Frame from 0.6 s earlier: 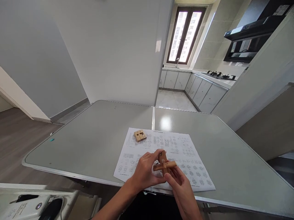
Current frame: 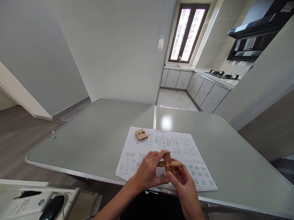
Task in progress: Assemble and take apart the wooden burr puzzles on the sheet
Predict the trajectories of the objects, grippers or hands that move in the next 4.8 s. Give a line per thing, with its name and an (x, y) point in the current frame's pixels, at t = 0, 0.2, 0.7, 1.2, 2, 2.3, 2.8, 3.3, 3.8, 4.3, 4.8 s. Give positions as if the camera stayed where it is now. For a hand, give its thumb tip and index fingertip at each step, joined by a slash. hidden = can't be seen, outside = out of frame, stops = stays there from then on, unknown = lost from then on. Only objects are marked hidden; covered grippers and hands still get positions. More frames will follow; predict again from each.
brown wooden cross puzzle: (168, 164) (168, 164) (191, 147) (196, 139) stops
left hand: (170, 177)/(170, 152) (170, 176)/(170, 152) (165, 168)/(168, 151) (163, 167)/(167, 154) (163, 165)/(167, 154) (163, 165)/(168, 155) (163, 164)/(168, 158) (163, 163)/(168, 160) stops
right hand: (169, 171)/(170, 160) (169, 170)/(171, 160) (187, 151)/(195, 145) (194, 141)/(201, 138) (203, 154)/(211, 150) (193, 168)/(191, 165) (194, 165)/(191, 164) stops

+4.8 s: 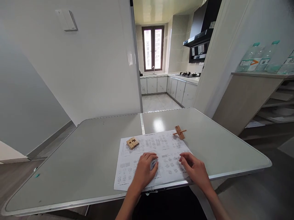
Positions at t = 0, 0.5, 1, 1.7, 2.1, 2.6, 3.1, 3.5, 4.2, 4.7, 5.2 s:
light notched wooden puzzle piece: (130, 145) (130, 145) (131, 143) (152, 164) (157, 169) (155, 167) (143, 166) (144, 165) (140, 164) (142, 165) (143, 165)
light notched wooden puzzle piece: (136, 142) (136, 142) (136, 141) (160, 163) (166, 167) (166, 167) (166, 167) (167, 168) (145, 165) (145, 166) (145, 161)
light notched wooden puzzle piece: (133, 144) (133, 144) (134, 142) (157, 163) (162, 168) stops
left hand: (157, 163)/(160, 160) (154, 160)/(157, 157) (138, 144)/(132, 136) (161, 173)/(158, 152) (166, 180)/(164, 159) (158, 173)/(151, 157) (134, 158)/(148, 162) (135, 158)/(146, 159) (136, 158)/(146, 160) (140, 159)/(150, 169) (150, 163)/(151, 169)
right hand: (181, 157)/(180, 158) (181, 156)/(180, 157) (181, 155)/(179, 156) (180, 157)/(178, 157) (180, 156)/(178, 157) (180, 157)/(179, 157) (168, 176)/(166, 159) (166, 176)/(164, 161) (146, 174)/(142, 158) stops

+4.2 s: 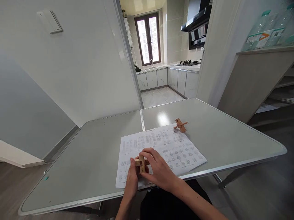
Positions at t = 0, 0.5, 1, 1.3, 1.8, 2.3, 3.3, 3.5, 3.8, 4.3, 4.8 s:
light notched wooden puzzle piece: (138, 163) (139, 164) (140, 164) (141, 162) (146, 166) (147, 170) (149, 174) stops
light notched wooden puzzle piece: (142, 164) (142, 164) (142, 159) (138, 158) (144, 160) (147, 162) (150, 164) (150, 163) (150, 165) stops
light notched wooden puzzle piece: (159, 164) (159, 164) (159, 164) (159, 164) (159, 165) (158, 169) (154, 170) (156, 171) (155, 172) (155, 172) (153, 169)
left hand: (133, 157)/(145, 158) (137, 157)/(149, 166) (147, 161)/(150, 167) (142, 159)/(146, 160) (142, 159)/(146, 159) (143, 160)/(149, 158) (145, 162)/(151, 158) (144, 161)/(150, 157) (145, 162)/(150, 157) (149, 165)/(154, 159) (148, 163)/(153, 158)
right hand: (144, 172)/(139, 156) (144, 171)/(139, 157) (146, 171)/(140, 156) (156, 168)/(153, 155) (162, 176)/(157, 160) (159, 185)/(155, 162) (154, 181)/(153, 160) (154, 179)/(154, 160) (153, 177)/(150, 163) (152, 174)/(149, 166) (151, 168)/(150, 163)

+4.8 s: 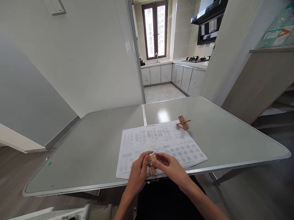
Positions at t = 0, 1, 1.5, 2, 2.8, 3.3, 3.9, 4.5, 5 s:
light notched wooden puzzle piece: (152, 167) (154, 162) (154, 164) (179, 138) (188, 132) stops
light notched wooden puzzle piece: (153, 158) (149, 159) (150, 165) (176, 138) hidden hidden hidden hidden hidden
light notched wooden puzzle piece: (154, 163) (156, 158) (155, 162) (179, 138) hidden hidden hidden hidden hidden
left hand: (148, 156)/(154, 152) (159, 170)/(154, 152) (159, 173)/(154, 154) (156, 166)/(152, 149) (155, 162)/(155, 157) (154, 160)/(154, 157) stops
right hand: (152, 161)/(151, 156) (160, 155)/(152, 156) (158, 155)/(160, 167) (185, 135)/(182, 140) (184, 143)/(183, 146) (177, 149)/(177, 154) stops

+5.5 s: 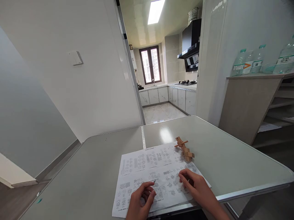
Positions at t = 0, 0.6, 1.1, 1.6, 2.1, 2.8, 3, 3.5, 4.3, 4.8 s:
brown wooden cross puzzle: (181, 144) (181, 144) (181, 144) (181, 144) (181, 144) (181, 144) (181, 144) (181, 144) (178, 143) (165, 154)
right hand: (179, 175)/(181, 182) (179, 175)/(180, 181) (179, 175)/(180, 181) (179, 175)/(180, 181) (180, 175)/(181, 181) (179, 176)/(180, 181) (180, 176)/(181, 182) (170, 163)/(175, 146) (171, 149)/(175, 143) (165, 163)/(167, 163)

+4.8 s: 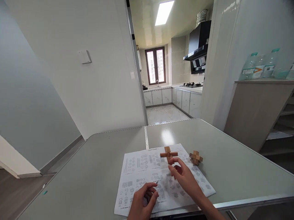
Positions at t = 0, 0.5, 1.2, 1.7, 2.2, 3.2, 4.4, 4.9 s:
brown wooden cross puzzle: (169, 155) (164, 177) (160, 191) (161, 190) (161, 191) (162, 192) (163, 188) (162, 189)
left hand: (159, 191)/(158, 187) (159, 191)/(157, 182) (168, 216)/(159, 179) (155, 186)/(160, 178) (155, 187)/(160, 179) (162, 198)/(160, 182) (171, 217)/(157, 175) (169, 214)/(158, 176)
right hand: (169, 164)/(171, 164) (171, 174)/(178, 181) (165, 193)/(170, 194) (165, 191)/(168, 193) (166, 191)/(167, 192) (168, 186)/(165, 187) (169, 182)/(169, 185) (169, 182)/(169, 185)

